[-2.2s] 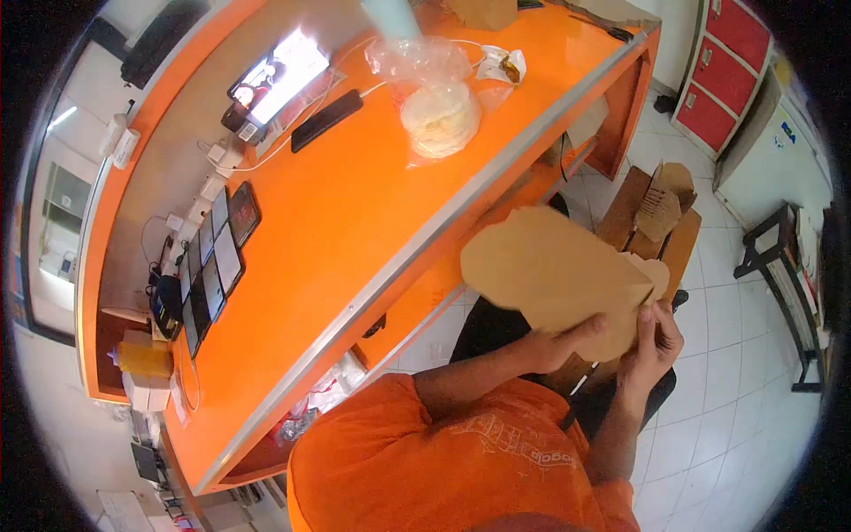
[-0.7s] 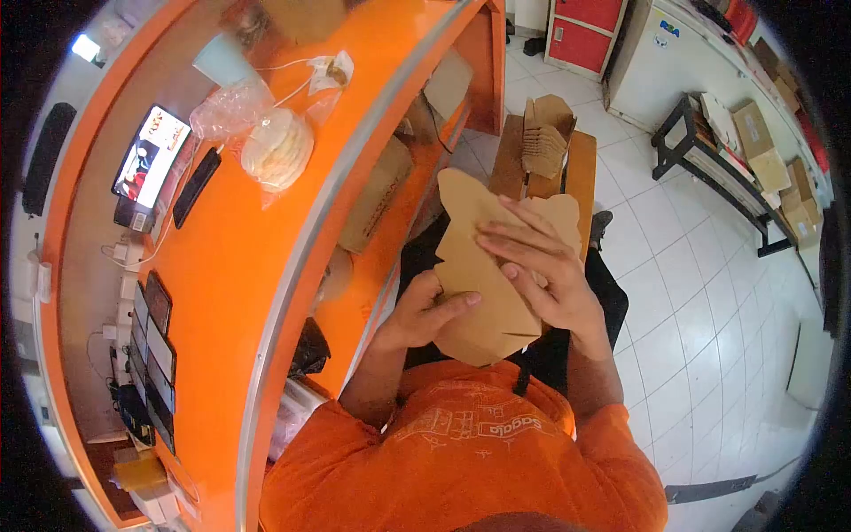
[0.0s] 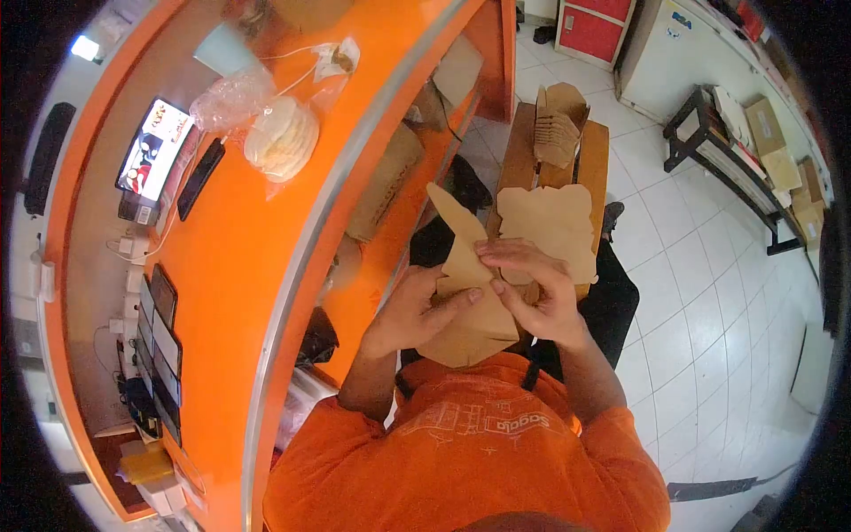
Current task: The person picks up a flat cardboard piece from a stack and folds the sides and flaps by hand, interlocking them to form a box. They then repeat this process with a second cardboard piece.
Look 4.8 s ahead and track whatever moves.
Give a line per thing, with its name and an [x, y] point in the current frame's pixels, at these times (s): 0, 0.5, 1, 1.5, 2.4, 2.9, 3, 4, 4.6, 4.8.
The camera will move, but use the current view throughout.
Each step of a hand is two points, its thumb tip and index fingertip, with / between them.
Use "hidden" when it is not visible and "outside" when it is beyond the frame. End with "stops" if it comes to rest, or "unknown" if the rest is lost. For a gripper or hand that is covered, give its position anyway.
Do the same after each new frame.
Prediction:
brown cardboard box blank: [471, 286] [466, 316] [458, 320] [479, 258] [470, 277] [475, 275] [475, 278] [482, 285] [527, 216] [515, 224]
left hand: [475, 297]/[471, 282] [472, 295]/[463, 285] [470, 284]/[470, 274] [459, 270]/[456, 245] [463, 280]/[473, 250] [469, 277]/[471, 242] [471, 279]/[473, 246] [465, 276]/[462, 258] [514, 294]/[516, 265] [494, 283]/[497, 265]
right hand: [496, 288]/[484, 262] [488, 294]/[476, 276] [486, 292]/[485, 289] [519, 234]/[519, 231] [521, 265]/[498, 255] [504, 255]/[494, 237] [502, 257]/[493, 240] [513, 258]/[508, 250] [567, 226]/[573, 204] [520, 262]/[533, 230]

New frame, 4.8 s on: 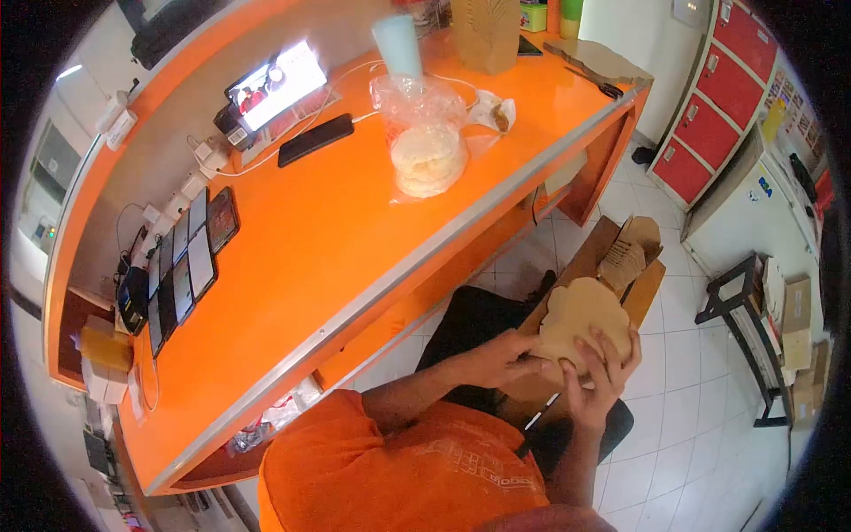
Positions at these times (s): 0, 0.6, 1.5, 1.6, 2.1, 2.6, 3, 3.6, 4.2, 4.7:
brown cardboard box blank: [582, 327] [534, 371] [530, 344] [530, 344] [532, 337] [544, 350] [543, 346] [539, 350] [540, 341] [528, 351]
left hand: [545, 365]/[552, 352] [545, 339]/[533, 316] [527, 330]/[530, 319] [524, 327]/[528, 316] [520, 323]/[532, 306] [547, 350]/[554, 324] [538, 348]/[545, 328] [541, 357]/[549, 330] [534, 356]/[536, 341] [528, 354]/[529, 332]
right hand: [573, 357]/[595, 337] [554, 357]/[559, 351] [578, 344]/[576, 324] [575, 350]/[568, 328] [569, 348]/[572, 325] [572, 335]/[571, 325] [572, 334]/[579, 338] [574, 339]/[573, 335] [542, 362]/[552, 341] [556, 351]/[555, 350]

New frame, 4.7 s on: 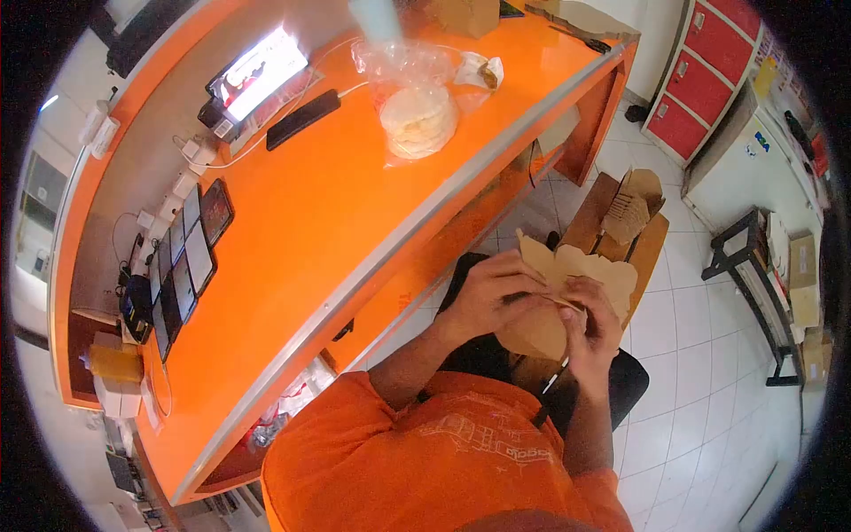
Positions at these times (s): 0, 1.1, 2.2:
brown cardboard box blank: [541, 306] [550, 268] [538, 274]
left hand: [541, 309]/[540, 285] [543, 282]/[540, 250] [554, 306]/[560, 298]
right hand: [570, 304]/[568, 303] [573, 315]/[585, 317] [602, 287]/[600, 279]

